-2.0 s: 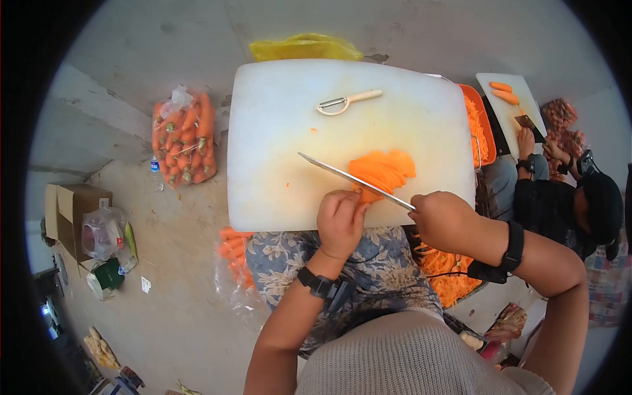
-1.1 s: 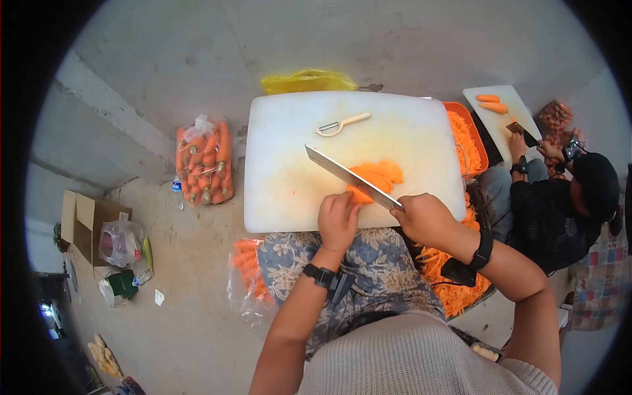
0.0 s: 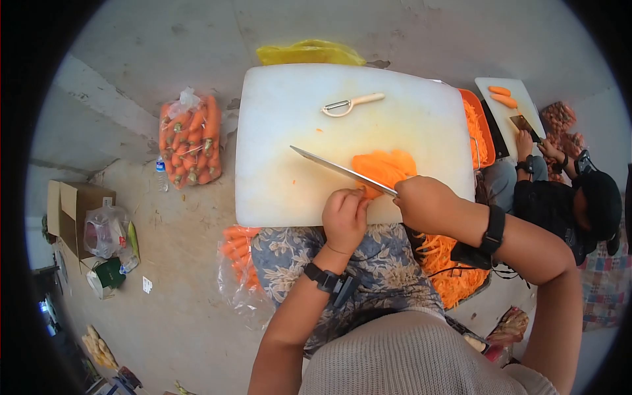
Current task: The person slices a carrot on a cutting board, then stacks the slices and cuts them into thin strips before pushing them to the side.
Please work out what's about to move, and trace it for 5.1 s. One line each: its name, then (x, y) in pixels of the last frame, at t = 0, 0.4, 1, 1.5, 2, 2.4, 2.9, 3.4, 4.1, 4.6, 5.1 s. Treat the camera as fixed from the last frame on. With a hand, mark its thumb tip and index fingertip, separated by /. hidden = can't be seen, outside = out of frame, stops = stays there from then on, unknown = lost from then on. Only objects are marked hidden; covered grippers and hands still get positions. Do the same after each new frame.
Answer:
steel cleaver: (351, 174) (349, 164) (365, 175) (356, 174) (346, 174) (344, 167) (437, 147) (436, 153) (439, 158) (440, 159) (435, 155)
peeled carrot piece: (369, 190) (369, 189) (371, 188) (370, 188) (370, 190) (370, 191) (372, 183) (371, 183) (372, 197) (353, 192) (361, 195)
left hand: (366, 200)/(361, 191) (366, 199)/(361, 189) (365, 201)/(362, 190) (364, 198)/(359, 190) (363, 200)/(359, 193) (363, 197)/(359, 191) (367, 196)/(360, 183) (368, 195)/(358, 172) (375, 212)/(368, 188) (356, 207)/(337, 178) (356, 209)/(358, 180)
right hand: (399, 206)/(409, 205) (385, 198)/(394, 199) (407, 215)/(415, 215) (408, 211)/(415, 211) (395, 209)/(404, 208) (379, 200)/(386, 200) (447, 194)/(450, 203) (439, 190)/(440, 197) (439, 192)/(438, 192) (439, 191)/(443, 199) (439, 197)/(438, 194)

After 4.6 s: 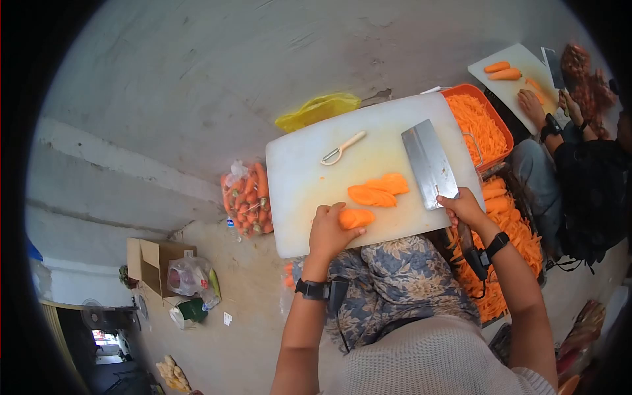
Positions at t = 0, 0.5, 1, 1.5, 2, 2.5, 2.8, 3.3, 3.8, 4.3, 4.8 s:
steel cleaver: (431, 168) (415, 167) (376, 201) (382, 202) (374, 204) (367, 216) (372, 212) (358, 212) (364, 217) (358, 213) (367, 215)
peeled carrot piece: (355, 218) (363, 220) (360, 221) (371, 219) (368, 221) (371, 222) stops
left hand: (360, 230)/(342, 211) (362, 231)/(357, 208) (361, 234)/(346, 210) (368, 233)/(354, 218) (366, 230)/(357, 219) (368, 230)/(364, 220) stops
right hand: (438, 198)/(446, 204) (429, 204)/(432, 202) (412, 220)/(421, 218) (418, 225)/(427, 223) (412, 225)/(422, 223) (409, 229)/(419, 225) (412, 224)/(418, 221) (399, 223)/(407, 219) (417, 226)/(415, 222) (405, 222)/(410, 218) (410, 225)/(418, 220)

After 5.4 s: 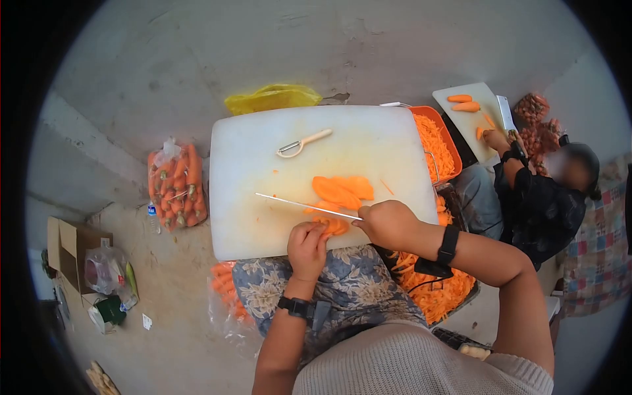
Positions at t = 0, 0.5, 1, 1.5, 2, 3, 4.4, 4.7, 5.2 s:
steel cleaver: (316, 208) (328, 218) (334, 221) (313, 213) (331, 223) (318, 220) (326, 220) (327, 219) (314, 211)
right hand: (360, 227)/(370, 224) (375, 234)/(387, 231) (393, 237)/(393, 234) (360, 228)/(367, 224) (377, 237)/(390, 234) (364, 236)/(376, 233) (373, 239)/(382, 237) (379, 239)/(384, 237) (357, 233)/(366, 229)

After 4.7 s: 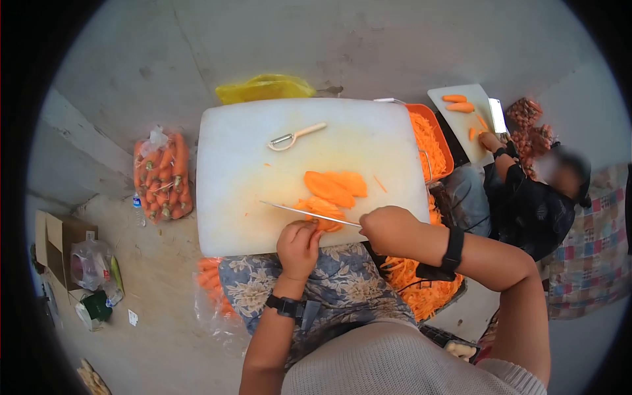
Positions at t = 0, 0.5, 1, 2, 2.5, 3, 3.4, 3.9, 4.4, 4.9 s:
steel cleaver: (318, 215) (306, 207) (312, 217) (317, 215) (318, 212) (306, 209) (320, 197) (314, 214) (311, 214) (308, 205)
right hand: (371, 238)/(376, 236) (349, 231)/(359, 228) (363, 239)/(366, 237) (360, 238)/(373, 238) (364, 236)/(376, 235) (346, 234)/(356, 232) (356, 228)/(365, 229) (364, 244)/(367, 240) (362, 244)/(363, 240) (352, 232)/(363, 233)

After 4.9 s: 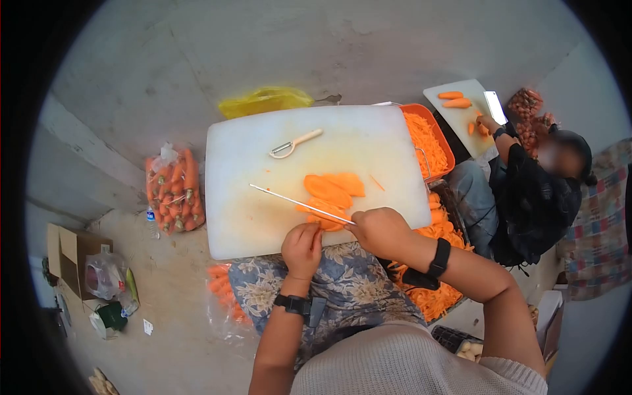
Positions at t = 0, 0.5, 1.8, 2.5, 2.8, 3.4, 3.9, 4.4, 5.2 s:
steel cleaver: (307, 206) (318, 216) (305, 198) (305, 213) (309, 200) (312, 213) (303, 210) (307, 205) (307, 208)

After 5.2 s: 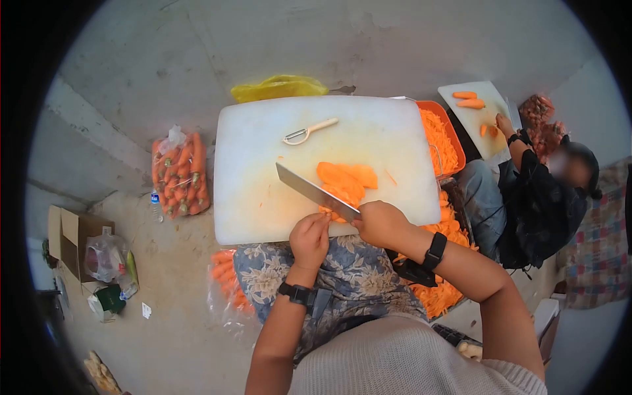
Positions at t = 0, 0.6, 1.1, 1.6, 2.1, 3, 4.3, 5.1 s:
steel cleaver: (320, 196) (326, 194) (324, 205) (316, 197) (355, 195) (414, 234) (387, 237) (411, 213)
peeled carrot piece: (336, 214) (335, 211) (335, 210) (337, 207) (338, 207) (347, 202) (388, 219) (411, 198)
left hand: (326, 222)/(328, 217) (325, 219)/(325, 213) (324, 221)/(325, 217) (324, 219)/(323, 214) (326, 218)/(308, 203) (340, 190)/(319, 179) (387, 202)/(378, 200) (345, 180)/(340, 174)
right hand: (357, 228)/(366, 229) (362, 228)/(374, 228) (366, 235)/(373, 232) (353, 228)/(360, 228) (385, 228)/(395, 231) (426, 258)/(426, 273) (394, 251)/(400, 267) (422, 234)/(420, 246)

